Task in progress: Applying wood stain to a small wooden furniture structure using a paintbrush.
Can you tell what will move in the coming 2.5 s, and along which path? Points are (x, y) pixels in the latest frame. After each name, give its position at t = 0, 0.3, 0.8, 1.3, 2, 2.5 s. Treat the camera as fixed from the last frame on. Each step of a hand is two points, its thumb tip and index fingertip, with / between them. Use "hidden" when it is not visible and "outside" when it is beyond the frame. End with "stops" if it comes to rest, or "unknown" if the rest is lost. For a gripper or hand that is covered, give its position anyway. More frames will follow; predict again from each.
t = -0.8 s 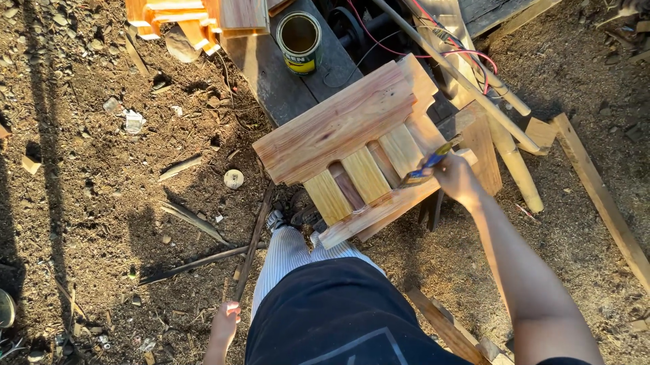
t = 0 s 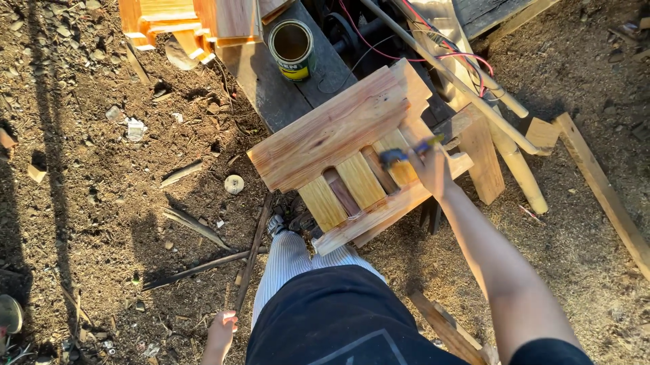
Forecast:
blue and yellow paintbrush: (411, 152) (425, 145) (424, 171) (423, 171) (455, 193) (456, 185)
left hand: (231, 319)/(234, 312) (233, 316)/(235, 309) (231, 308)/(233, 301) (291, 264)/(287, 249) (317, 245)/(316, 236) (306, 248)/(308, 241)
right hand: (407, 148)/(411, 148) (417, 150)/(428, 147) (424, 169)/(427, 171) (426, 166)/(427, 168) (456, 187)/(455, 193) (453, 184)/(451, 197)

